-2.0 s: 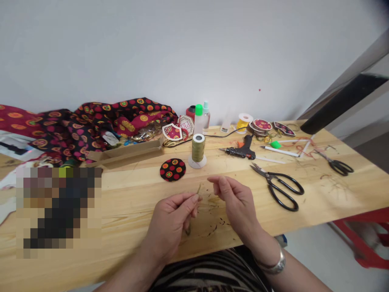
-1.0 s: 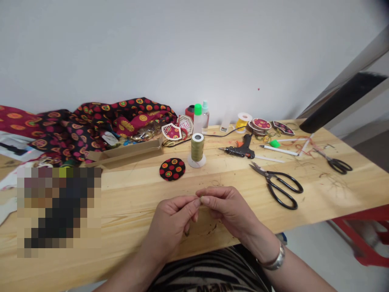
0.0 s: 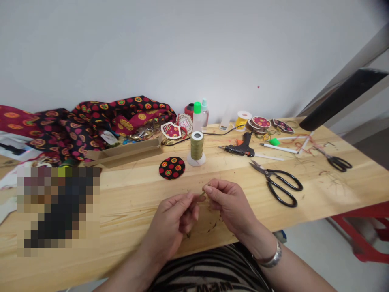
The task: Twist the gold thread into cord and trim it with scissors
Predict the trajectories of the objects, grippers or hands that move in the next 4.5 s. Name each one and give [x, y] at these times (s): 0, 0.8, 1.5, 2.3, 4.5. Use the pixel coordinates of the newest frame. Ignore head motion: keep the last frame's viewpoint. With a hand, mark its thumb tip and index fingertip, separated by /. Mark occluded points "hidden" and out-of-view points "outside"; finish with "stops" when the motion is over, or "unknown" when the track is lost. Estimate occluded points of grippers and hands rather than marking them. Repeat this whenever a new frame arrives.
gold thread bundle: [198, 199] [200, 201] [203, 197] [197, 192] [182, 188]
left hand: [198, 194]/[202, 206] [194, 190]/[205, 197] [207, 200]/[208, 202] [203, 197]/[204, 201] [176, 204]/[181, 181]
right hand: [204, 187]/[209, 196] [207, 185]/[213, 194] [207, 182]/[212, 190] [200, 179]/[202, 184] [200, 188]/[196, 195]

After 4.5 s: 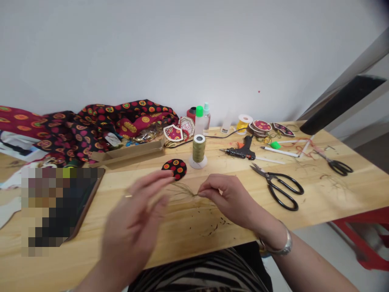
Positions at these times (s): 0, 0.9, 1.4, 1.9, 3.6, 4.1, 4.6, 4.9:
gold thread bundle: [184, 190] [195, 198] [192, 195] [188, 192] [181, 200] [193, 198] stops
large black scissors: [277, 184] [277, 184] [277, 184] [275, 182] hidden [234, 220] [232, 217] [232, 217]
left hand: [179, 205]/[183, 182] [195, 203]/[205, 195] [196, 197]/[197, 199] [192, 192]/[192, 193] [183, 187]/[185, 188] [195, 196]/[197, 196] stops
right hand: [202, 190]/[198, 197] [205, 194]/[200, 199] [232, 177]/[226, 172] [282, 185]/[279, 180] unknown

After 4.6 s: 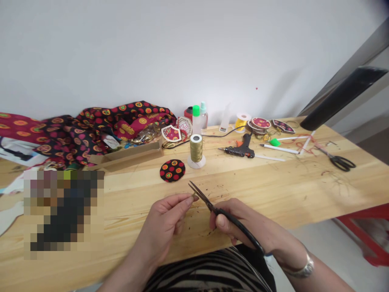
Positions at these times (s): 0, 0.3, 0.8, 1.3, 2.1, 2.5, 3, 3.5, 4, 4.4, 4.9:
gold thread bundle: [193, 198] [193, 198] [193, 198] [193, 199] [193, 199] [193, 199] [183, 198] [174, 205] [170, 208] [169, 216] [171, 211]
large black scissors: [229, 217] [228, 218] [229, 217] [229, 218] [228, 218] [228, 218] [229, 226] [230, 231] [273, 189] [270, 183] [271, 182]
left hand: [195, 198]/[197, 198] [195, 198]/[197, 198] [194, 198]/[197, 199] [194, 199]/[197, 198] [195, 198]/[197, 198] [193, 198]/[196, 197] [183, 195]/[187, 195] [170, 195]/[173, 192] [169, 200]/[175, 201] [171, 198]/[178, 200] [174, 192]/[180, 192]
right hand: [215, 219]/[217, 231] [213, 218]/[218, 230] [213, 219]/[221, 233] [213, 219]/[224, 233] stops

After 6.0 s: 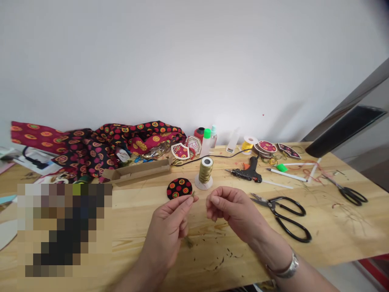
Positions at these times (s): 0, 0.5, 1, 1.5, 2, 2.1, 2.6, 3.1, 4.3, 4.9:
gold thread bundle: [189, 209] [187, 214] [187, 213] [191, 209] [197, 198] [198, 197] [200, 198] [203, 203] [208, 210] [210, 210]
left hand: [194, 197]/[196, 198] [190, 200]/[191, 198] [192, 199]/[193, 199] [195, 198]/[196, 197] [199, 195]/[203, 196] [201, 197]/[203, 196] [202, 198]/[202, 203] [204, 202]/[204, 210] [213, 211]/[210, 228] [210, 211]/[215, 210]
right hand: [209, 196]/[211, 203] [251, 179]/[254, 195] [211, 216]/[212, 222] [205, 206]/[208, 213] [201, 193]/[199, 197] [200, 192]/[200, 197] [204, 192]/[203, 195] [206, 206]/[201, 195] [208, 206]/[210, 210] [212, 197]/[216, 206]

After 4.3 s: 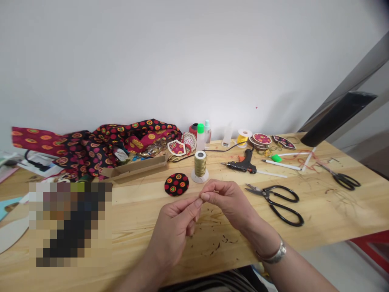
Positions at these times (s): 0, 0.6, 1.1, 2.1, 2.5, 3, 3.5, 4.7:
gold thread bundle: [200, 199] [202, 199] [203, 201] [199, 205] [198, 217] [188, 192] [137, 171] [185, 203]
left hand: [204, 199]/[202, 215] [201, 199]/[207, 199] [207, 203]/[208, 204] [201, 203]/[203, 199] [191, 196]/[194, 193] [177, 188]/[176, 187] [150, 179]/[148, 177] [159, 208]/[162, 202]
right hand: [200, 195]/[202, 199] [203, 187]/[207, 195] [204, 187]/[206, 195] [208, 186]/[197, 181] [191, 208]/[179, 203] [202, 191]/[202, 199] [212, 160]/[214, 172] [218, 196]/[218, 205]

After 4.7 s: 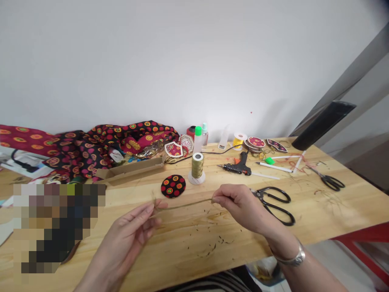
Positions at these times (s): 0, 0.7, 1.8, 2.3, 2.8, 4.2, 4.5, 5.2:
gold thread bundle: [182, 204] [198, 215] [194, 210] [191, 211] [186, 209] [190, 211] stops
large black scissors: [272, 202] [272, 202] [272, 202] [272, 202] hidden [218, 237] stops
left hand: [156, 210]/[158, 204] [200, 218]/[210, 198] [196, 209]/[197, 226] [194, 209]/[196, 225] [191, 206]/[194, 210] [193, 211]/[192, 221] [194, 213]/[192, 228] [193, 212]/[190, 229]
right hand: [214, 197]/[215, 205] [207, 208]/[198, 218] unknown

